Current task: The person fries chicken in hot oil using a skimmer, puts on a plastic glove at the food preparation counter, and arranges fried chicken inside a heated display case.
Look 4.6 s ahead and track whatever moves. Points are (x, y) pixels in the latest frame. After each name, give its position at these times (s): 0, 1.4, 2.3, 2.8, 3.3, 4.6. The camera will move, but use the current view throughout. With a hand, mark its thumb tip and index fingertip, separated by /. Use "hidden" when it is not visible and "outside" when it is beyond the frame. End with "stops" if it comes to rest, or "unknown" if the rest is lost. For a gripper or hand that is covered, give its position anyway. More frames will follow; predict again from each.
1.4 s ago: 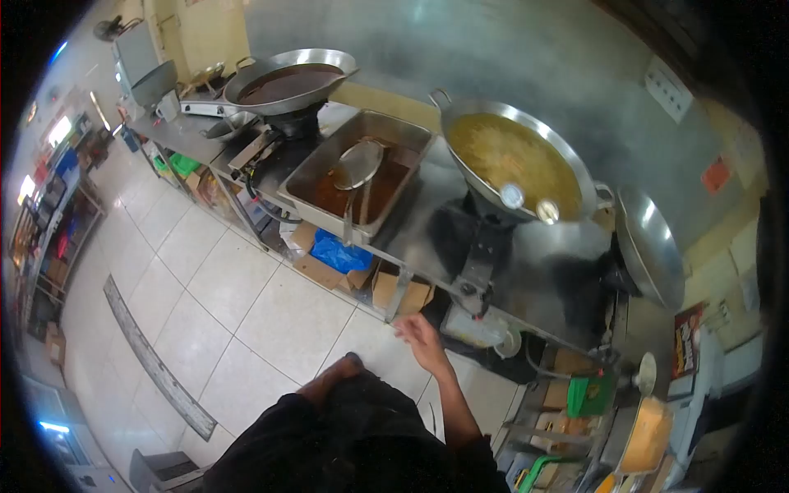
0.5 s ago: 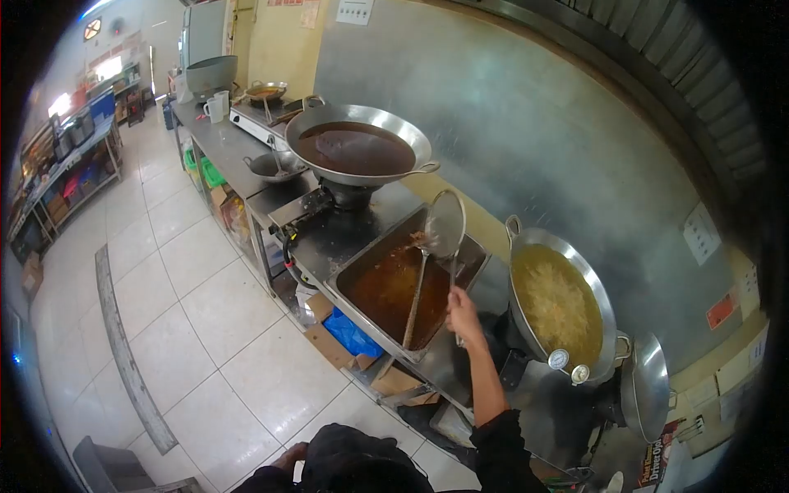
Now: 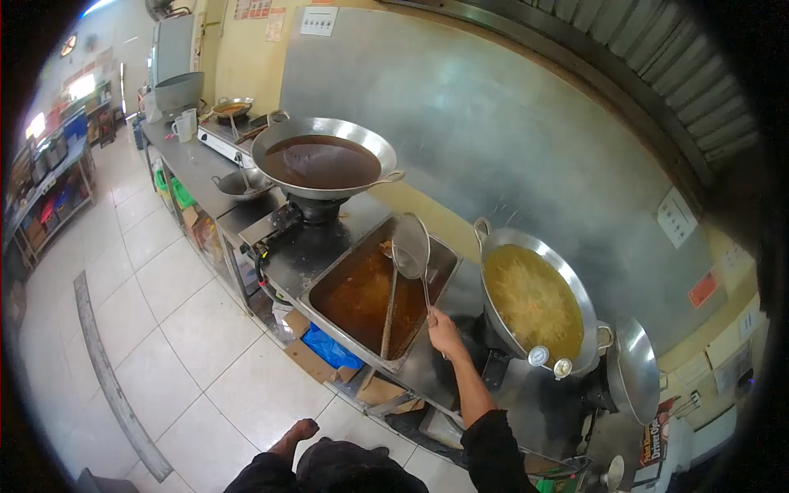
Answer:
wire mesh skimmer: (412, 248) (571, 337) (519, 285) (528, 286) (538, 285) (577, 323)
left hand: (319, 428)/(317, 429) (351, 458)/(348, 452) (335, 454)/(330, 452) (334, 450)/(333, 447) (331, 458)/(327, 454) (335, 450)/(333, 446)
right hand: (433, 313)/(433, 305) (592, 359)/(592, 366) (563, 322)/(561, 321) (598, 312)/(582, 305) (607, 308)/(582, 299) (591, 365)/(590, 371)

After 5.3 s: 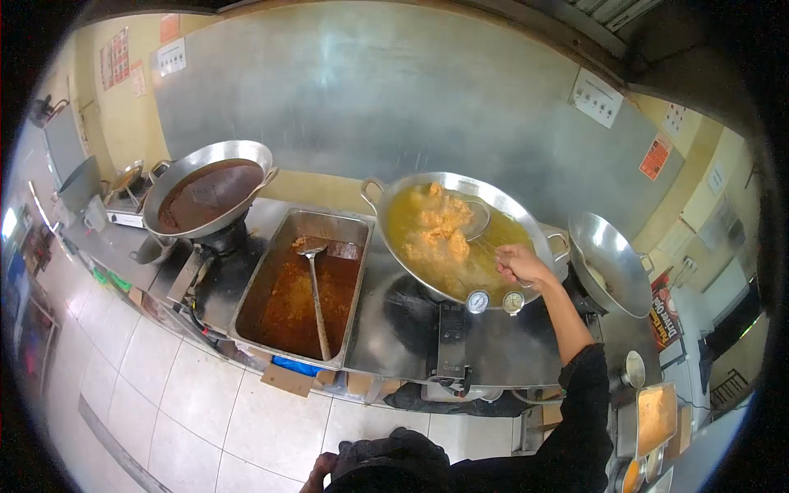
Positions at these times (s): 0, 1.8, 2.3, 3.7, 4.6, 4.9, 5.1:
wire mesh skimmer: (469, 222) (521, 258) (483, 226) (258, 266) (299, 292) (292, 298) hidden
left hand: (342, 460)/(337, 462) (323, 461)/(323, 454) (327, 461)/(324, 456) (327, 480)/(328, 480) outside outside outside
right hand: (498, 256)/(497, 264) (550, 295)/(553, 303) (518, 254)/(517, 258) (374, 313)/(373, 302) (350, 309)/(353, 304) (356, 335)/(371, 322) (268, 454)/(269, 445)

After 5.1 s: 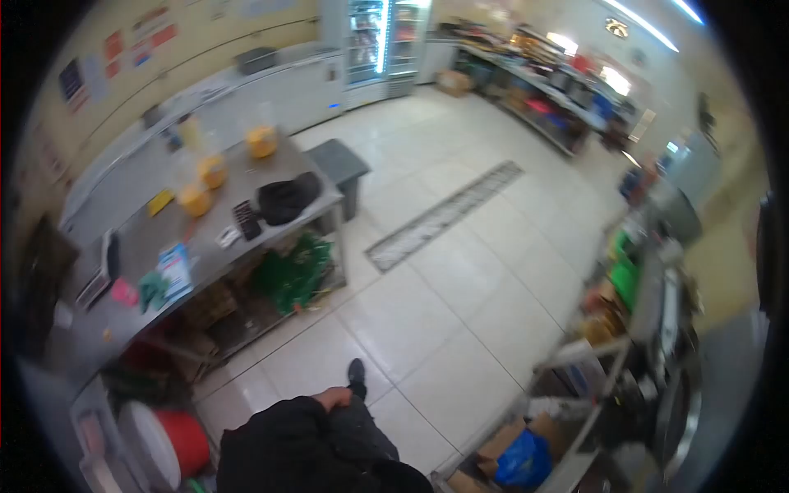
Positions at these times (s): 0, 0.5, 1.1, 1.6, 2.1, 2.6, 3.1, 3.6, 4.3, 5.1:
clear plastic glove: hidden hidden hidden hidden hidden hidden hidden (182, 196) (364, 159) (486, 177)
left hand: (349, 404)/(347, 403) (353, 332)/(353, 328) (290, 260)/(288, 259) (247, 235)/(243, 244) (251, 231)/(243, 240) (231, 253)/(234, 256) (194, 261)/(192, 264) (155, 196)/(160, 198) (333, 151)/(342, 154) (477, 175)/(475, 181)
right hand: (555, 490)/(557, 491) (408, 342)/(411, 337) (435, 227)/(435, 226) (384, 196)/(382, 196) (376, 189)/(375, 190) (402, 201)/(403, 205) (406, 200)/(407, 203) (397, 205)/(398, 208) (378, 158)/(377, 161) (500, 173)/(503, 176)

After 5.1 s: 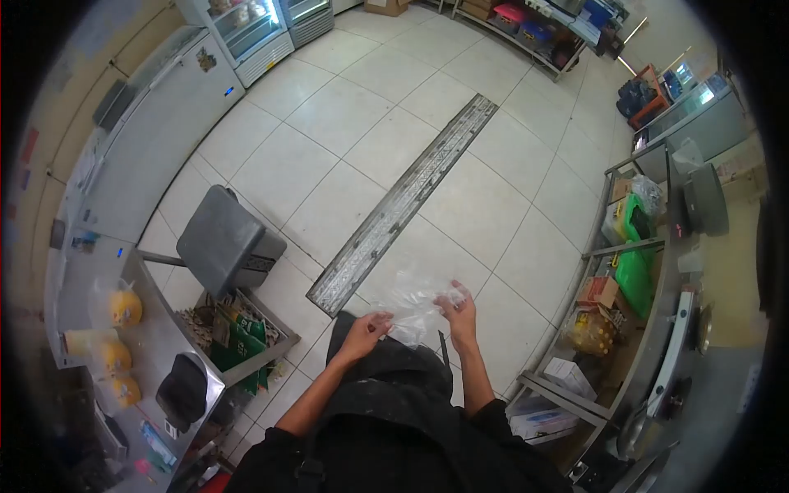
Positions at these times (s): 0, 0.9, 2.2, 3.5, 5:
clear plastic glove: (413, 308) (487, 121) (501, 8) hidden hidden
left hand: (391, 320)/(393, 318) (493, 107)/(479, 113) (499, 1)/(495, 3) outside outside
right hand: (439, 298)/(450, 283) (488, 119)/(490, 122) (496, 13)/(497, 19) outside outside

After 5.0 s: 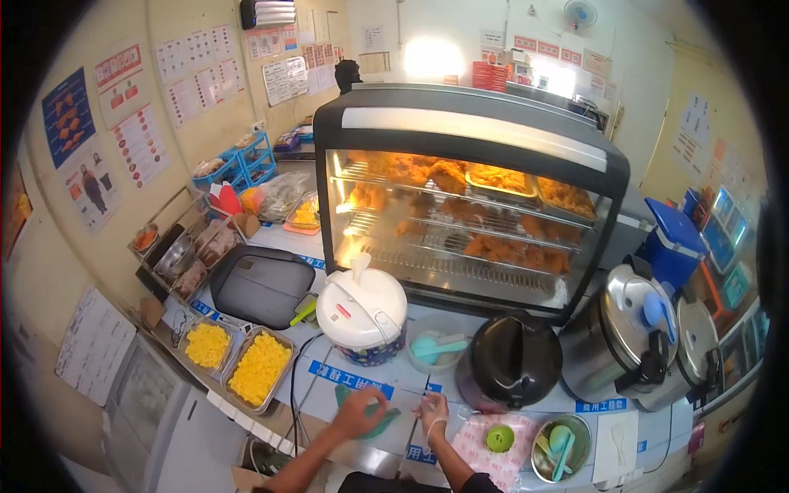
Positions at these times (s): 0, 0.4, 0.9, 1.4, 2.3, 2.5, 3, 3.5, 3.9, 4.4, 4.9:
sliding glass door: (397, 219) (383, 213) (409, 216) (475, 211) stops
fried chicken piece: (366, 196) (366, 196) (366, 196) (366, 196) (366, 196) (366, 196) (368, 193) (387, 198) (401, 201) (399, 203) (383, 194)
left hand: (385, 408)/(382, 402) (392, 239)/(368, 200) (442, 246)/(412, 202) (439, 222)/(409, 216) (308, 377)/(303, 370) (318, 381)/(314, 373) (319, 380)/(316, 374) (322, 384)/(320, 379) stops
right hand: (424, 398)/(425, 397) (402, 422)/(401, 421) (396, 392)/(397, 385) (407, 400)/(408, 398) (386, 298)/(389, 286) (344, 237)/(347, 223) (352, 196)/(369, 184) (362, 186)/(370, 182) (383, 175)/(393, 171) (379, 178)/(391, 173) (367, 193)/(388, 188)

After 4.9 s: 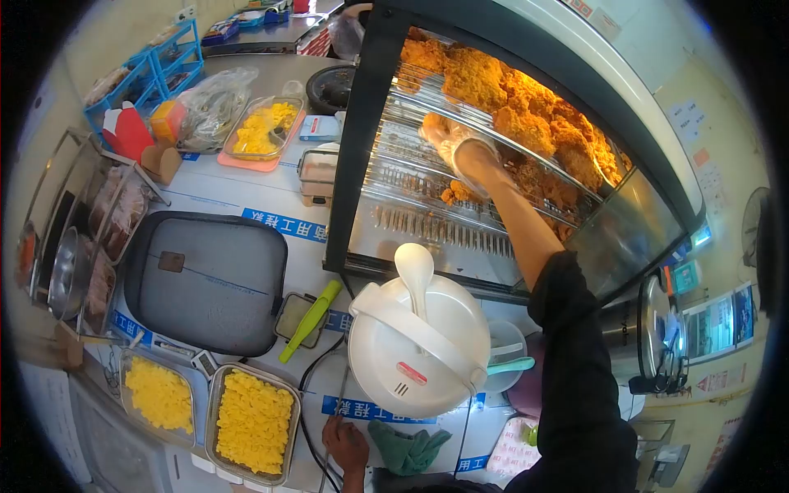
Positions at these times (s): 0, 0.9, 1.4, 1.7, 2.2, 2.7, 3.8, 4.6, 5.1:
fried chicken piece: (436, 129) (456, 144) (467, 152) (467, 154) stops
fried chicken piece: hidden hidden hidden hidden hidden hidden (524, 169) (407, 117) (411, 114)
right hand: (426, 131)/(451, 123) (428, 131)/(442, 114) (460, 159)/(473, 134) (397, 111)/(400, 103) (449, 137)/(464, 131) (457, 134)/(477, 134) (514, 171)/(531, 158) (365, 133)/(379, 95) (479, 218)/(480, 187)

